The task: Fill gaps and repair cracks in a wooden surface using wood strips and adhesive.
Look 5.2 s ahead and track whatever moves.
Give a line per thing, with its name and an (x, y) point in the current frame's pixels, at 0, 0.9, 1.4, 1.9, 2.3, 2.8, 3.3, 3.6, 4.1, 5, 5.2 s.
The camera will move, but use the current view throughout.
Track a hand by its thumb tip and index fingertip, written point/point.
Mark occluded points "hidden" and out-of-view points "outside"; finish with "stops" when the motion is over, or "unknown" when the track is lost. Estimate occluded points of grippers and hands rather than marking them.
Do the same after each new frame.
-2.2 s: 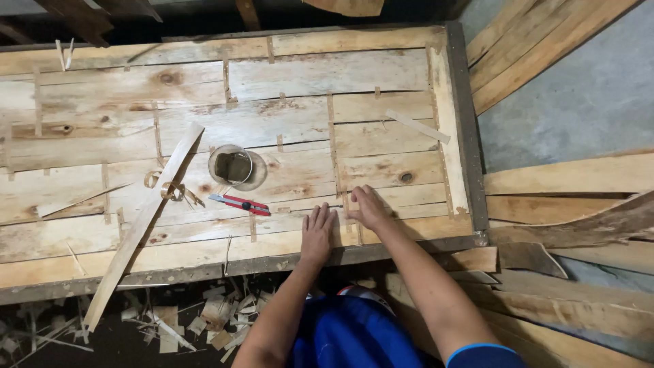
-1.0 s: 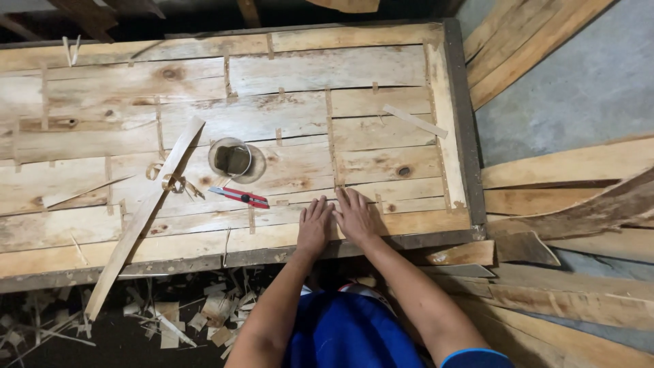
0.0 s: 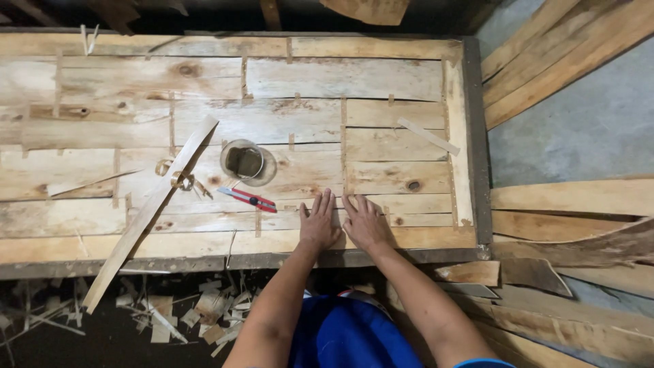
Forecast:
red utility knife: (248, 198) (231, 202) (214, 201) (216, 209) stops
short piece of brown tape: hidden hidden hidden (253, 212) (248, 208) (247, 173) (241, 173) hidden hidden (316, 208) (313, 206)
left hand: (340, 230)/(331, 194) (255, 224)/(257, 218) (239, 222)/(240, 214) (244, 213)/(247, 213) (233, 207)/(236, 205) (230, 195)/(231, 175) (237, 191)/(239, 170) (239, 190)/(237, 165) (241, 190)/(239, 167) (288, 219)/(298, 197) (294, 219)/(299, 195)
right hand: (345, 220)/(345, 195) (301, 220)/(298, 209) (277, 210)/(283, 204) (262, 210)/(262, 211) (258, 206)/(260, 205) (252, 170)/(254, 171) (245, 172)/(247, 169) (242, 173)/(249, 166) (241, 167)/(245, 161) (322, 205)/(323, 201) (317, 204)/(322, 204)

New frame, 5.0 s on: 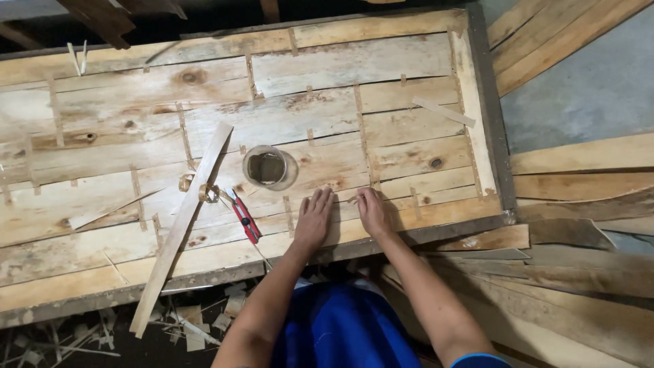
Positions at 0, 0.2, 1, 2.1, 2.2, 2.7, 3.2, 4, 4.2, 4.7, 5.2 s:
short piece of brown tape: (353, 200) (351, 199) (341, 188) (338, 187) (338, 187) (338, 187) (338, 187) (337, 186) (339, 191) stops
left hand: (325, 215)/(331, 192) (328, 214)/(331, 190) (333, 216)/(333, 192) (332, 215)/(339, 193) (332, 216)/(339, 194) (335, 219)/(341, 196) (335, 219)/(335, 197) (335, 219)/(336, 199) (336, 218)/(335, 198) (320, 211)/(330, 199) (273, 207)/(269, 208)
right hand: (359, 196)/(359, 192) (356, 197)/(359, 196) (344, 189)/(346, 187) (340, 185)/(348, 173) (340, 185)/(352, 169) (340, 188)/(352, 178) (341, 195)/(353, 180) (341, 193)/(352, 180) (342, 197)/(350, 179) (346, 184)/(352, 180) (333, 182)/(337, 181)

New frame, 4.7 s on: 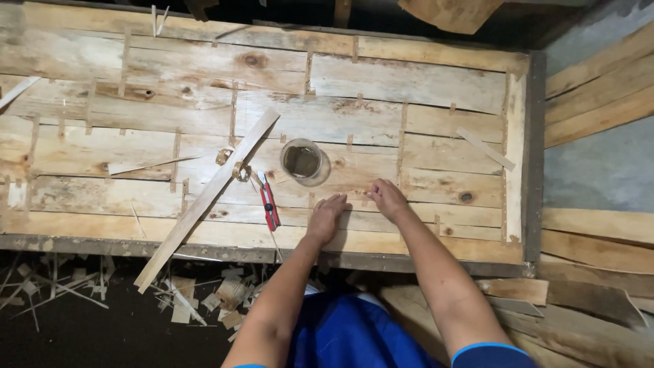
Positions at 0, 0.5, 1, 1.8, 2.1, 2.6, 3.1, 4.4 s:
long pale wood strip: (206, 198) (206, 198) (206, 198) (206, 198) (206, 198) (201, 207) (191, 197) (166, 179)
curled coil of brown tape: (235, 167) (235, 167) (218, 163) (200, 163) (198, 163) (208, 159) (217, 156) (189, 142)
longer strip of brown tape: hidden hidden hidden (239, 180) (246, 178) (280, 176) (278, 184) (286, 172)
left hand: (337, 214)/(349, 205) (295, 198)/(290, 198) (235, 173)/(235, 172) (239, 184)/(242, 178) (242, 179)/(244, 169) (216, 156)/(200, 134) (230, 183)/(224, 173) (282, 173)/(278, 190)
right hand: (368, 194)/(375, 192) (356, 188)/(361, 188) (265, 182)/(265, 170) (241, 182)/(238, 173) (250, 178)/(252, 175) (283, 173)/(279, 161) (273, 176)/(272, 173) (284, 175)/(314, 157)

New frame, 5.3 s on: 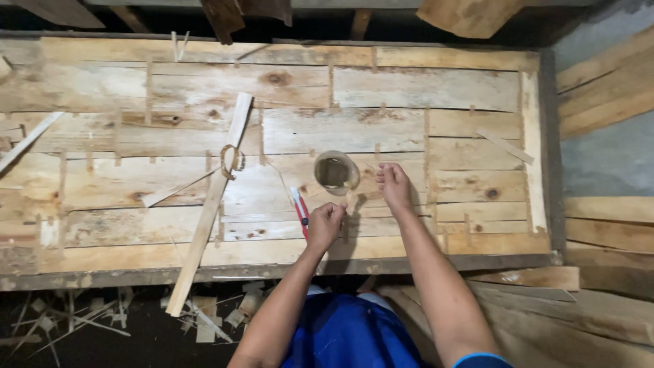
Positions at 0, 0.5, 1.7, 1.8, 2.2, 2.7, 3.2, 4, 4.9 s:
longer strip of brown tape: (356, 198) (387, 244) (387, 241) (387, 239) (385, 233) (384, 233) (382, 233) (391, 240) (383, 236)
left hand: (345, 204)/(344, 217) (381, 250)/(373, 261) (378, 250)/(373, 262) (379, 248)/(375, 261) (380, 247)/(382, 255) (381, 247)/(384, 257) (382, 248)/(384, 254) (393, 262)/(390, 262) (367, 233)/(366, 227)
right hand: (386, 166)/(380, 166) (393, 236)/(395, 230) (390, 222)/(392, 222) (390, 217)/(392, 218) (386, 215)/(392, 217) (384, 214)/(393, 215) (381, 219)/(394, 212) (377, 220)/(395, 216) (385, 226)/(384, 204)

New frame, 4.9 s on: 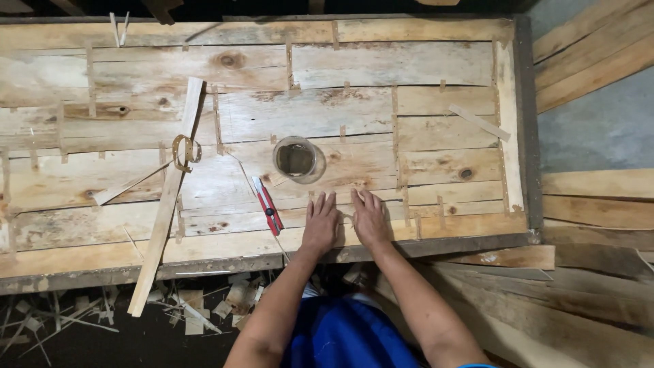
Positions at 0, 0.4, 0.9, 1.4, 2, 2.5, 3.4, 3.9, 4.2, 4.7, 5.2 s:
longer strip of brown tape: (354, 222) (349, 221) (349, 221) (355, 229) (360, 238) (357, 237) (356, 237) (360, 238) (361, 239) (362, 236) (345, 218)
left hand: (337, 221)/(337, 214) (338, 222)/(336, 217) (338, 224)/(338, 221) (347, 237)/(342, 240) (353, 248)/(351, 253) (354, 247)/(356, 255) (354, 249)/(356, 256) (362, 252)/(359, 253) (358, 256)/(359, 252) (361, 256)/(360, 253) (360, 263)/(364, 261)
right hand: (356, 212)/(354, 189) (372, 197)/(362, 186) (353, 203)/(369, 207) (362, 233)/(367, 223) (364, 223)/(364, 218) (359, 222)/(363, 218) (357, 227)/(372, 220) (356, 228)/(370, 221) (356, 230)/(371, 224) (358, 228)/(376, 218) (360, 226)/(373, 222)

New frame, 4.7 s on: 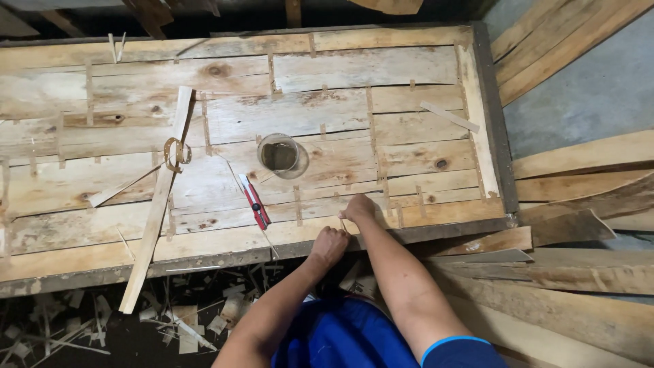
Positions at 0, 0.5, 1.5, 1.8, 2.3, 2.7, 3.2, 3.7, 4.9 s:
short pale wood strip: (450, 117) (450, 117) (450, 117) (450, 117) (450, 117) (450, 117) (450, 119) hidden (347, 165)
longer strip of brown tape: (342, 223) (324, 205) (281, 165) (277, 158) (271, 155) (290, 161) (360, 162) (382, 150) (430, 125)
left hand: (342, 242)/(341, 240) (341, 247)/(345, 246) (275, 167)/(274, 171) (267, 159)/(257, 154) (264, 158)/(258, 157) (278, 163)/(280, 154) (361, 165)/(358, 156) (379, 151)/(379, 145) (423, 137)/(422, 138)
right hand: (338, 216)/(356, 206) (340, 214)/(352, 210) (282, 162)/(293, 147) (278, 161)/(304, 143) (274, 156)/(297, 150) (305, 141)/(311, 143) (432, 131)/(436, 120) (415, 123)/(410, 123) (431, 112)/(435, 110)

